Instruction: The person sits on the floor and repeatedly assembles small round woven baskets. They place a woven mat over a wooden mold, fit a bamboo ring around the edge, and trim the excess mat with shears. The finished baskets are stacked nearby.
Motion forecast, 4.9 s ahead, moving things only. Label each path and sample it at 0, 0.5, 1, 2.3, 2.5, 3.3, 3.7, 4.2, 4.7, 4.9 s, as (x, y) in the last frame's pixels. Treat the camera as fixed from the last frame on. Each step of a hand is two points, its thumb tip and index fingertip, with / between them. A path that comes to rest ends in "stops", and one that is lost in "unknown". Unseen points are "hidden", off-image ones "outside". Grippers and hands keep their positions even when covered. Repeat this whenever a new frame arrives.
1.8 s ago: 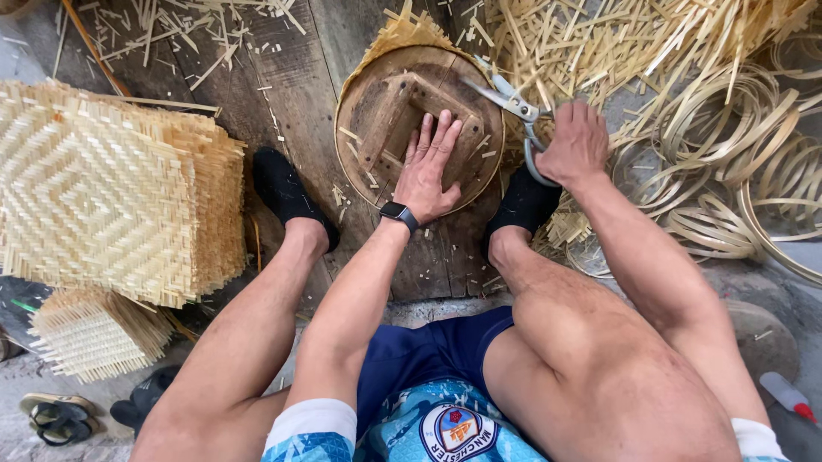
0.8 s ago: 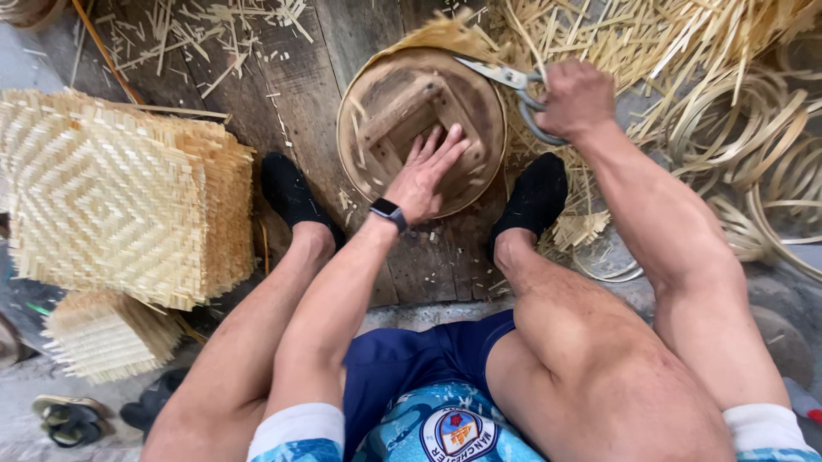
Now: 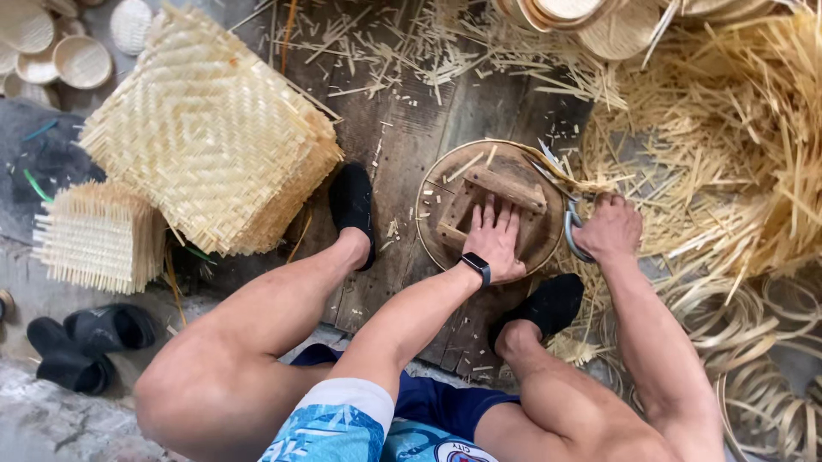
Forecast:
metal shears: (569, 195) (574, 184) (569, 189) (690, 218) stops
round wooden mold: (492, 212) (492, 208) (487, 214) (504, 218) (504, 218) (509, 188) (502, 189) (508, 195) (589, 193) (597, 239)
round woven basket: (492, 212) (491, 208) (486, 214) (503, 222) (501, 214) (509, 188) (502, 188) (508, 194) (605, 147) (582, 83)
left hand: (520, 265)/(514, 205) (500, 276)/(517, 215) (472, 279)/(510, 226) (550, 156)/(534, 154) (487, 148)/(472, 149) (449, 227)/(442, 226) (472, 251)/(465, 248) (454, 211)/(442, 210) (558, 172)/(549, 128) (517, 41)/(521, 31)
right hand: (574, 217)/(607, 210) (578, 205)/(609, 204) (579, 210)/(599, 208) (566, 239)/(567, 241) (563, 243)/(565, 241) (565, 233)/(569, 231) (550, 236)/(554, 236) (534, 215)/(557, 192) (613, 216)/(606, 197) (637, 267)/(619, 239)

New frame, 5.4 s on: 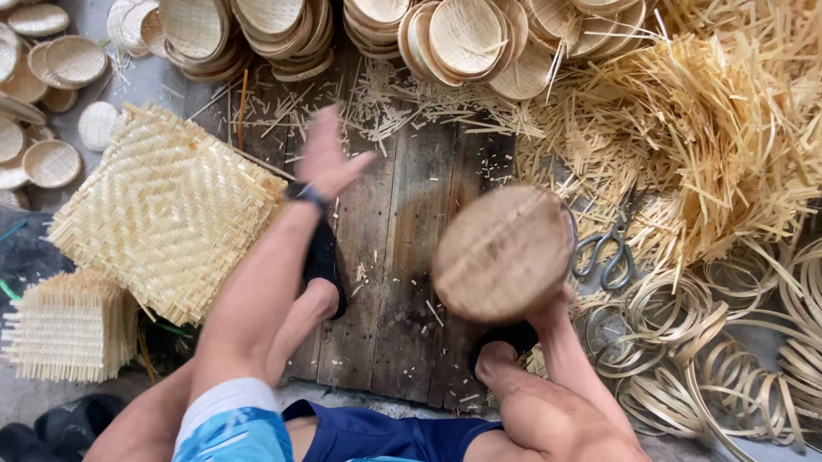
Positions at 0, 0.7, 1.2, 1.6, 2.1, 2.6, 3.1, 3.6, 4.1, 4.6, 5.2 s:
round wooden mold: (502, 254) (454, 211) (447, 215) (447, 215) (447, 215) (447, 215) (447, 215) (447, 215) hidden hidden hidden
woven bamboo mat: (162, 210) (162, 210) (154, 200) (151, 198) (157, 199) (463, 215) (457, 221) (493, 222) (461, 221) (445, 212) (457, 232)
large bamboo ring: hidden hidden hidden hidden hidden hidden hidden hidden hidden (780, 415) (802, 385)
left hand: (377, 155)/(329, 99) (245, 236)/(212, 204) (230, 249)/(198, 223) (215, 246)/(207, 246) (185, 188)/(183, 189) (431, 269)/(433, 263) (390, 224)/(381, 221) (452, 267)/(449, 271) (393, 227)/(382, 223) (372, 226)/(346, 204) (366, 210)/(336, 187)
right hand: (553, 272)/(529, 250) (496, 259)/(487, 254) (489, 270)/(479, 276) (489, 273)/(481, 274) (492, 274)/(486, 277) (528, 254)/(531, 246) (468, 262)/(484, 222) (450, 268)/(462, 224) (506, 260)/(524, 232) (672, 412)/(689, 409) (751, 425)/(759, 422)

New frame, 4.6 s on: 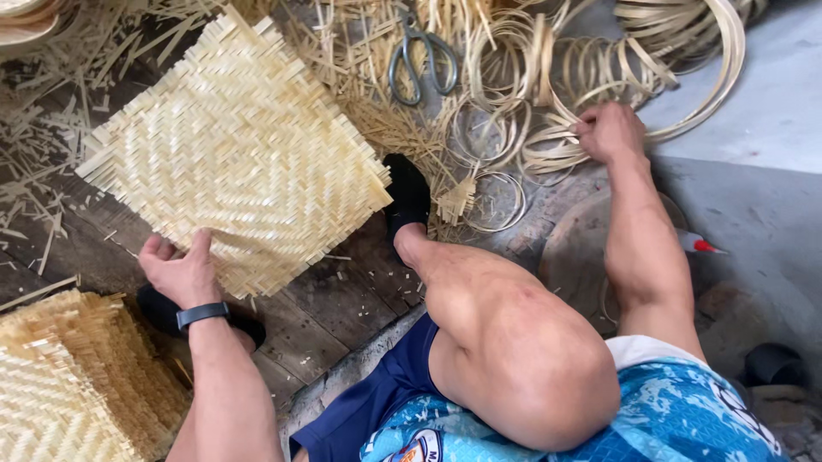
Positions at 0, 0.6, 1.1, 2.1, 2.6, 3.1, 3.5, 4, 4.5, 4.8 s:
woven bamboo mat: (239, 157) (261, 169) (261, 169) (261, 169) (261, 169) (261, 169) (261, 169) (261, 169) (277, 158) (269, 170)
large bamboo ring: (649, 51) (639, 16) (308, 119) (277, 173) (286, 171) (285, 175) (241, 146) (243, 168) (271, 183) (260, 185)
left hand: (206, 231)/(160, 238) (177, 228)/(119, 240) (150, 185)/(187, 144) (184, 219)/(173, 213) (212, 221)/(204, 221) (212, 231)/(208, 228) (194, 223)/(182, 224) (192, 229)/(183, 230) (180, 114)/(174, 105) (181, 120)/(176, 107)
right hand: (574, 128)/(585, 113) (623, 93)/(627, 84) outside/(470, 27) (336, 105)/(336, 100) (346, 94)/(361, 96) (338, 103)/(339, 106) (316, 96)/(315, 108) (316, 116)/(316, 116) (291, 267)/(271, 246) (272, 257)/(263, 238)

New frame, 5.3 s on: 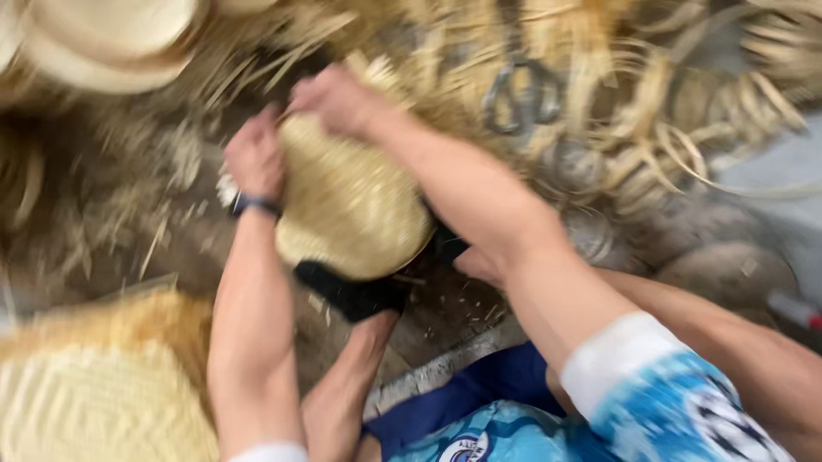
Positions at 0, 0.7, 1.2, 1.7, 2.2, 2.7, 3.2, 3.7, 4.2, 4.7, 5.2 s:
metal shears: (519, 74) (519, 74) (519, 74) (519, 74) (519, 74) (519, 74) (519, 74) (519, 74) (507, 61) (505, 94) (459, 137)
round wooden mold: hidden hidden hidden hidden hidden (326, 158) (348, 179) (364, 182) (363, 192) (354, 189) (352, 188)
woven bamboo mat: (349, 190) (350, 185) (354, 185) (361, 179) (347, 156) (309, 148) (344, 173) (360, 179) (362, 187) (352, 186) (352, 185)
large bamboo ring: (349, 193) (351, 185) (357, 182) (365, 179) (354, 157) (316, 151) (348, 179) (364, 182) (363, 192) (354, 189) (352, 188)
left hand: (268, 117)/(273, 127) (281, 122)/(291, 147) (269, 184)/(294, 194) (269, 186)/(294, 199) (277, 191)/(283, 199) (253, 225)/(276, 213) (294, 203)/(272, 209) (354, 208)/(310, 184) (404, 161)/(331, 156) (405, 176)/(348, 153) (406, 188)/(353, 151)
right hand: (320, 112)/(295, 114) (353, 88)/(381, 92) (265, 149)/(311, 140) (295, 138)/(291, 97) (445, 153)/(454, 132) (401, 83)/(379, 97) (394, 127)/(401, 98) (390, 180)/(362, 145) (508, 109)/(534, 75) (485, 133)/(500, 117) (456, 172)/(480, 168)

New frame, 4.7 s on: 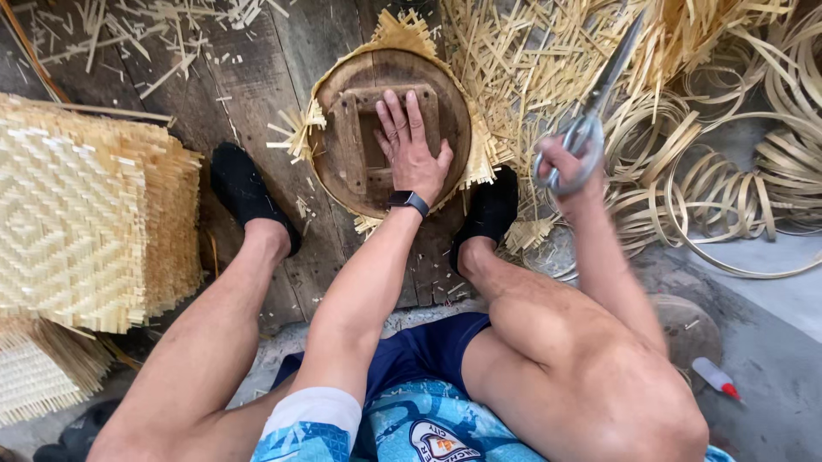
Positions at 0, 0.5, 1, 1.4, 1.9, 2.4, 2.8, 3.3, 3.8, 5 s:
metal shears: (588, 118) (523, 135) (498, 106) (500, 95) (505, 95) (499, 88) (501, 86) (488, 76) (487, 76) (488, 86)
left hand: (445, 142)/(408, 92) (440, 155)/(416, 94) (435, 161)/(423, 98) (427, 173)/(436, 109) (414, 191)/(451, 138) (456, 162)/(409, 115) (442, 183)/(420, 126) (424, 203)/(429, 139) (445, 141)/(374, 100) (425, 188)/(420, 121)
right hand: (548, 143)/(567, 135) (504, 166)/(523, 171) (523, 126)/(534, 126) (521, 105)/(527, 98) (523, 108)/(545, 99) (510, 106)/(539, 93) (522, 98)/(540, 92) (504, 101)/(525, 74) (502, 107)/(530, 76) (505, 103)/(529, 89)

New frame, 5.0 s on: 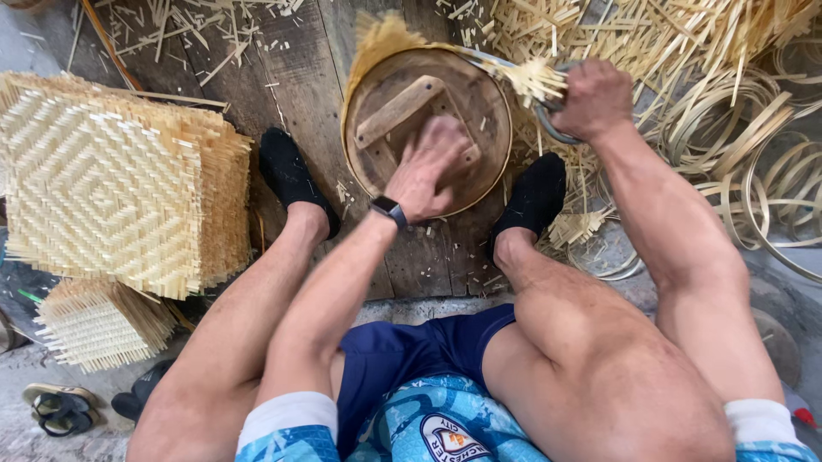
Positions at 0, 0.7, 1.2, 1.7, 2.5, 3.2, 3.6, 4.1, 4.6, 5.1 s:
metal shears: (529, 80) (506, 67) (511, 66) (518, 75) (567, 56) (636, 59) (629, 66) stops
left hand: (457, 184)/(455, 115) (485, 175)/(445, 109) (468, 194)/(457, 124) (435, 210)/(460, 142) (416, 206)/(454, 170) (442, 117)/(437, 125) (474, 78)/(461, 68) (365, 99)/(358, 97) (361, 122)/(357, 120) (404, 199)/(396, 199)
right hand: (548, 97)/(576, 82) (533, 78)/(562, 61) (538, 73)/(559, 72) (546, 83)/(570, 73) (566, 86)/(596, 70) (620, 85)/(640, 71) (500, 139)/(509, 138) (504, 156)/(511, 148) (523, 131)/(528, 117) (505, 146)/(514, 143)

